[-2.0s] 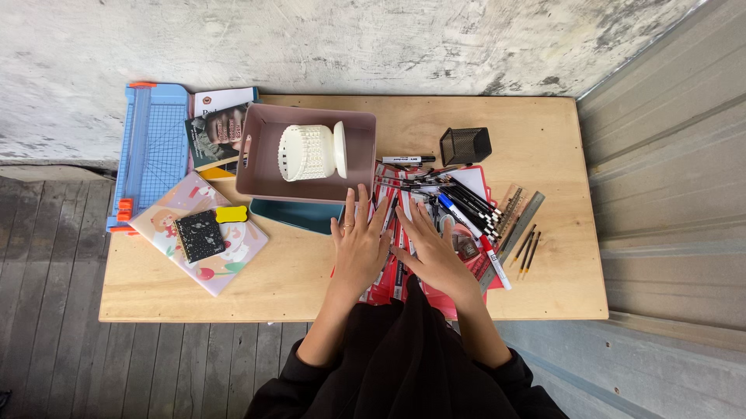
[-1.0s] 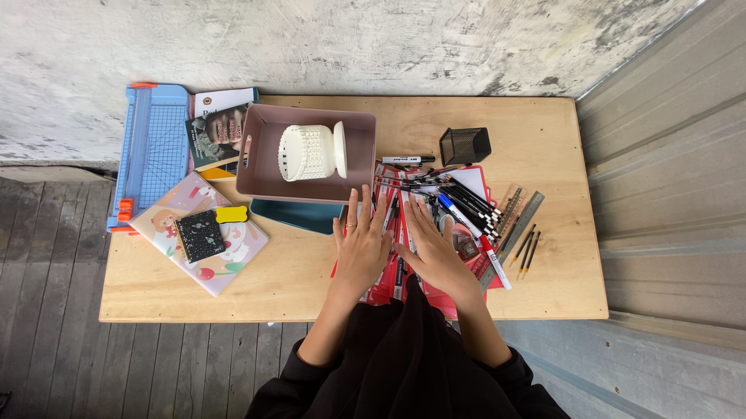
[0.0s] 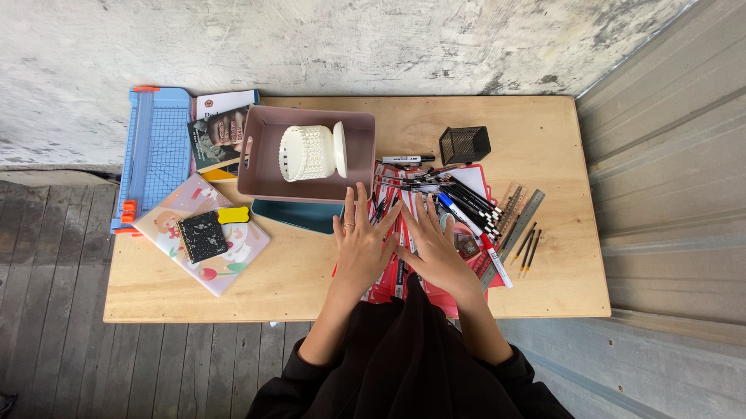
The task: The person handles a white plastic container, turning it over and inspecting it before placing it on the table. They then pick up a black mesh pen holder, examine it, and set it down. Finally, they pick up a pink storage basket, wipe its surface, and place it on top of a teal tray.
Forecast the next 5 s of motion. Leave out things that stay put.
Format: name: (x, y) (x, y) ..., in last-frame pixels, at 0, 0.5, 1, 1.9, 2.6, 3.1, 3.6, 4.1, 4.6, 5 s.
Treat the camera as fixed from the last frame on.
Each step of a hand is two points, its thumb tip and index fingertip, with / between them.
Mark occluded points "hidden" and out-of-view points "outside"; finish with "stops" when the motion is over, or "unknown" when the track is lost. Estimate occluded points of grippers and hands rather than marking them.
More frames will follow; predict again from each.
white perforated plastic container: (311, 152) (311, 152) (311, 152) (311, 152) (291, 148) (334, 182) (414, 186) (430, 200) (425, 198) (424, 203)
left hand: (395, 235)/(400, 203) (400, 210)/(386, 185) (498, 266)/(505, 230) (347, 184)/(315, 166) (302, 163)/(298, 163) (303, 202)/(299, 187) (418, 231)/(431, 194) (387, 185)/(395, 163) (440, 211)/(442, 182) (391, 186)/(381, 154)
right hand: (393, 249)/(404, 203) (407, 244)/(417, 195) (479, 210)/(424, 201) (385, 191)/(399, 167) (344, 188)/(359, 164) (367, 217)/(393, 167) (411, 240)/(457, 174) (440, 236)/(474, 173) (440, 238)/(470, 173) (440, 238)/(466, 172)

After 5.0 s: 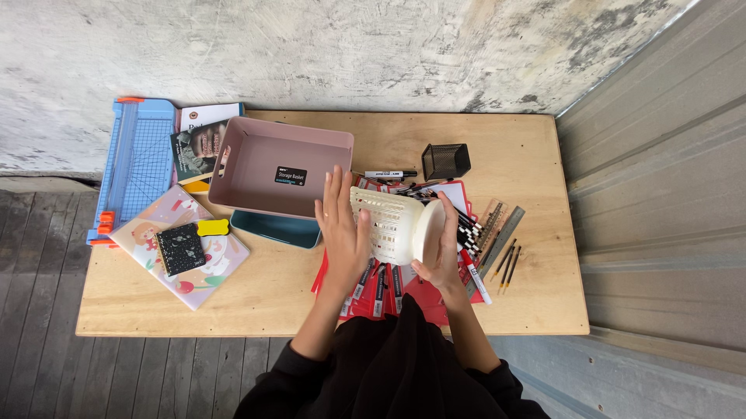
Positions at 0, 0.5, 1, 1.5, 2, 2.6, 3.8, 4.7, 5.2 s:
white perforated plastic container: (395, 227) (390, 231) (392, 232) (396, 235) (393, 229) (410, 239) (349, 262) (358, 251) (352, 244)
left hand: (363, 209)/(354, 176) (361, 210)/(362, 190) (397, 224)/(401, 201) (384, 216)/(377, 197) (400, 224)/(399, 202) (369, 205)/(369, 180) (368, 252)/(372, 227) (324, 220)/(319, 198) (342, 219)/(348, 199)
right hand: (412, 261)/(442, 195) (400, 265)/(427, 196) (401, 272)/(429, 203) (408, 275)/(446, 198) (421, 249)/(443, 199) (436, 277)/(465, 211) (381, 301)/(407, 230) (388, 287)/(410, 217) (382, 280)/(403, 210)

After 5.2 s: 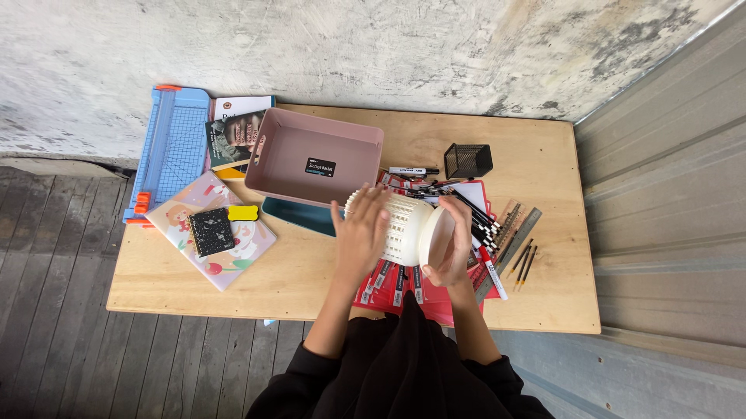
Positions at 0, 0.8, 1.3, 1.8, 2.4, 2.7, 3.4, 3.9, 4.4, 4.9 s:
left hand: (384, 206)/(388, 189) (371, 202)/(365, 183) (355, 226)/(351, 213) (338, 227)/(345, 213) (378, 212)/(368, 179) (417, 245)/(417, 204) (400, 224)/(402, 197) (385, 219)/(377, 202) (433, 251)/(427, 208) (395, 227)/(389, 189)
right hand: (424, 263)/(443, 201) (432, 258)/(448, 194) (444, 264)/(443, 185) (432, 230)/(437, 186) (429, 235)/(458, 192) (411, 249)/(448, 198) (408, 259)/(432, 210) (418, 256)/(453, 188) (419, 235)/(450, 190) (422, 247)/(443, 198)

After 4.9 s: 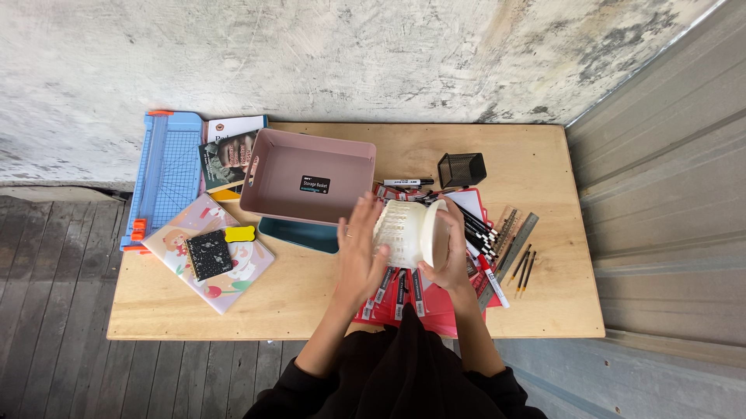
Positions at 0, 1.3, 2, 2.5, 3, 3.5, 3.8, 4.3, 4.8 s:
white perforated plastic container: (407, 234) (402, 234) (416, 238) (413, 229) (415, 218) (415, 218) (416, 218) (414, 215) (406, 218)
left hand: (389, 242)/(382, 203) (388, 236)/(380, 210) (403, 252)/(403, 219) (376, 232)/(377, 211) (423, 272)/(413, 234) (435, 274)/(413, 231) (424, 255)/(398, 221) (432, 251)/(399, 216) (435, 263)/(408, 225)
right hand: (417, 260)/(436, 210) (415, 257)/(462, 206) (445, 233)/(420, 221) (456, 229)/(418, 219) (445, 226)/(413, 217) (442, 224)/(413, 215) (445, 223)/(414, 214) (443, 223)/(413, 214) (436, 225)/(406, 216)

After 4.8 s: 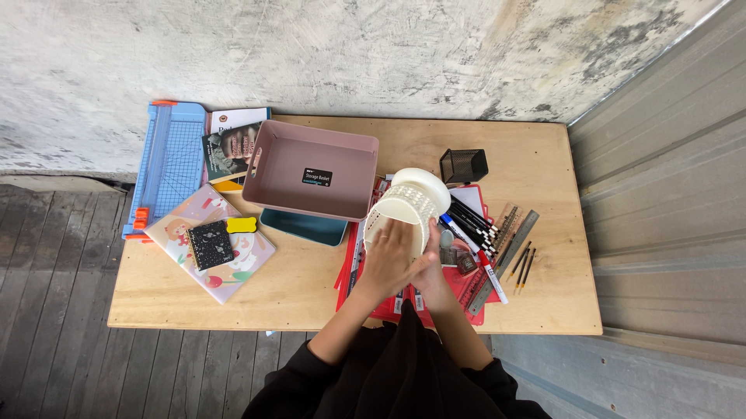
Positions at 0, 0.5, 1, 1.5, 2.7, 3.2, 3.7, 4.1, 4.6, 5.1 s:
white perforated plastic container: (407, 214) (417, 212) (420, 206) (404, 208) (396, 217) (392, 215) (393, 209) (400, 217) (407, 215) (402, 209)
left hand: (436, 258)/(409, 221) (372, 224)/(393, 239) (405, 262)/(397, 232) (426, 268)/(409, 233) (415, 226)/(392, 201) (429, 234)/(397, 204) (435, 249)/(412, 205) (381, 195)/(370, 183) (405, 216)/(386, 182) (373, 208)/(371, 185)
right hand: (436, 222)/(407, 212) (451, 211)/(413, 199) (456, 210)/(416, 198) (436, 212)/(400, 203) (425, 219)/(387, 212) (422, 216)/(389, 207) (416, 224)/(395, 207) (414, 220)/(396, 213) (412, 221)/(397, 210) (428, 224)/(404, 214)

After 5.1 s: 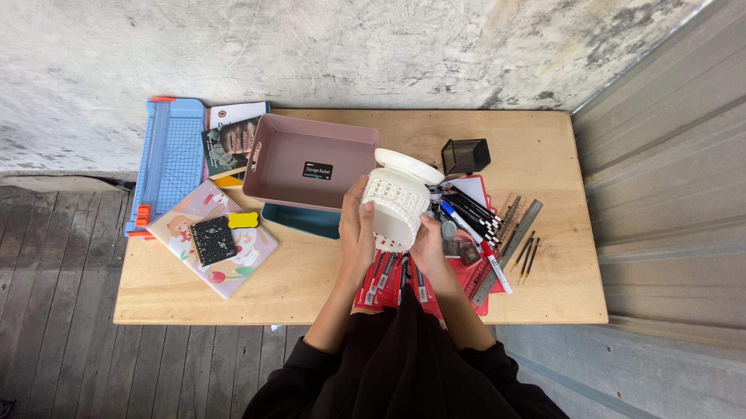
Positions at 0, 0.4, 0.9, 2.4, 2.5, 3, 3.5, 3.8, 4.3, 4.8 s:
white perforated plastic container: (399, 200) (416, 204) (411, 210) (397, 208) (401, 210) (398, 211) (404, 215) (399, 217) (398, 216) (404, 213)
left hand: (368, 199)/(366, 177) (405, 232)/(405, 205) (404, 240)/(392, 206) (442, 257)/(412, 205) (432, 248)/(402, 200) (417, 227)/(398, 185) (376, 204)/(356, 179) (393, 212)/(386, 183) (388, 207)/(383, 181) (355, 202)/(361, 196)
right hand: (426, 215)/(402, 205) (452, 213)/(417, 205) (424, 228)/(408, 217) (414, 237)/(418, 214) (414, 231)/(421, 215) (414, 238)/(421, 217) (414, 240)/(420, 216) (406, 244)/(414, 218) (404, 244)/(410, 219) (416, 240)/(419, 216)

